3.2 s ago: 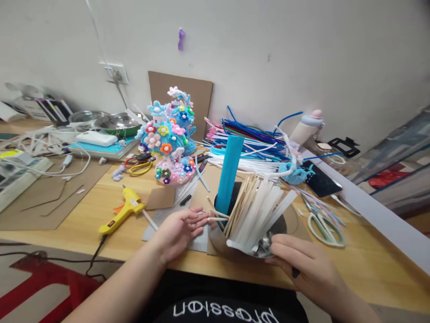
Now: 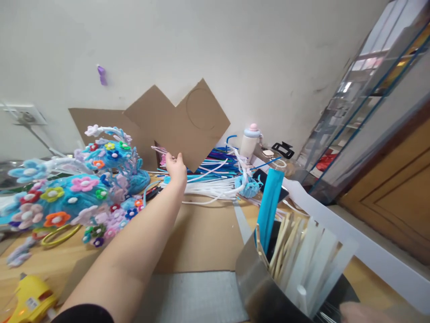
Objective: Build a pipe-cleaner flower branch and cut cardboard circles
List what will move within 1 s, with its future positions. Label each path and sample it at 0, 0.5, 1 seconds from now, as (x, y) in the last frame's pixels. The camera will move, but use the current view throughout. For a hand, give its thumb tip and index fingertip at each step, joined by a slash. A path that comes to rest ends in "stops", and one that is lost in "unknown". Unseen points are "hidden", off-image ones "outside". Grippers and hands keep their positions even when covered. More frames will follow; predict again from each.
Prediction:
notched cardboard with a drawn circle: (181, 127) (199, 130) (199, 132)
left hand: (180, 151)/(177, 150) (187, 142)/(184, 141) (183, 148)/(179, 147)

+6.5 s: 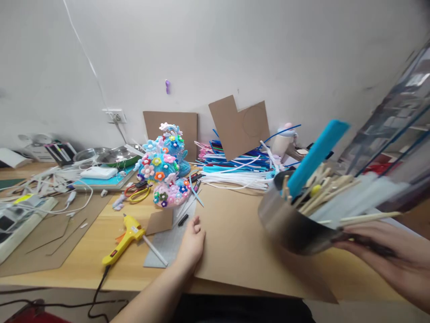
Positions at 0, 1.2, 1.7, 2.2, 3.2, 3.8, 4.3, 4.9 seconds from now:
metal pot holding sticks and glue sticks: (302, 214) (234, 203) (233, 204) (235, 201) (236, 198) (261, 217) stops
large rectangular cardboard sheet: (249, 244) (253, 247) (253, 247) (253, 247) (253, 247) (233, 222) stops
black pen: (370, 244) (263, 213) (260, 216) (381, 241) (312, 271) (295, 242) (294, 241) (309, 247)
left hand: (207, 228)/(202, 216) (219, 314)/(227, 276) (217, 322)/(226, 274) (212, 294)/(220, 257) (238, 211)/(222, 197) (262, 233)/(241, 214) (259, 231)/(242, 213) (256, 230)/(239, 209)
right hand: (340, 244)/(337, 233) (253, 215)/(254, 214) (249, 218)/(249, 217) (401, 219)/(350, 218) (313, 290)/(305, 273) (281, 259)/(288, 238) (284, 265)/(290, 236) (306, 245)/(301, 242)

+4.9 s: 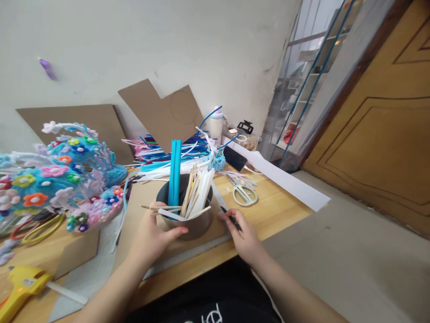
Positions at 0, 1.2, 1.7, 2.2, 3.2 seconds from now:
black pen: (231, 219) (218, 172) hidden hidden (195, 245)
left hand: (184, 224)/(167, 209) (185, 217)/(159, 185) (186, 221)/(164, 187) (187, 221)/(164, 188) (189, 224)/(166, 192)
right hand: (228, 219)/(226, 217) (209, 172)/(209, 177) (187, 162)/(187, 161) unknown

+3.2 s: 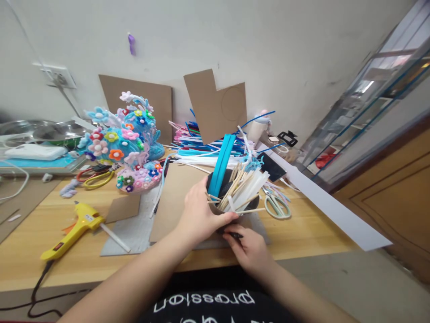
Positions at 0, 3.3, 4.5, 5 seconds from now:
black pen: (233, 234) hidden (210, 225) (219, 230)
left hand: (235, 213)/(215, 177) (232, 213)/(208, 175) (208, 206)/(211, 186) (202, 197)/(210, 190)
right hand: (230, 236)/(225, 234) (248, 171)/(244, 170) (207, 227)/(207, 230) (191, 214)/(191, 212)

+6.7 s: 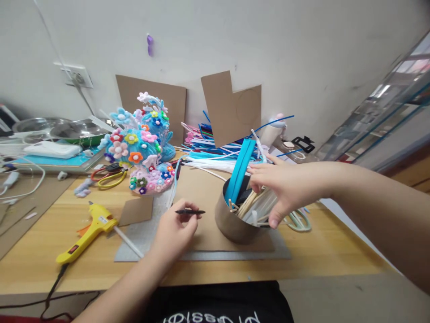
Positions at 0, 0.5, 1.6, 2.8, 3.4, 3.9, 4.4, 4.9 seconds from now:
black pen: (190, 212) (210, 191) (215, 198) (216, 203) (227, 232) (244, 258) (250, 262) (191, 261)
left hand: (197, 215)/(198, 212) (214, 191)/(213, 192) (216, 202)/(219, 203) (215, 207)/(218, 208) (219, 240)/(228, 235) (229, 261)/(240, 256) (237, 267)/(247, 261) (197, 258)/(205, 243)
right hand: (269, 227)/(262, 197) (268, 237)/(246, 200) (261, 237)/(243, 201) (261, 234)/(246, 201) (262, 235)/(247, 202) (263, 237)/(248, 203) (261, 235)/(245, 202) (267, 247)/(259, 221)

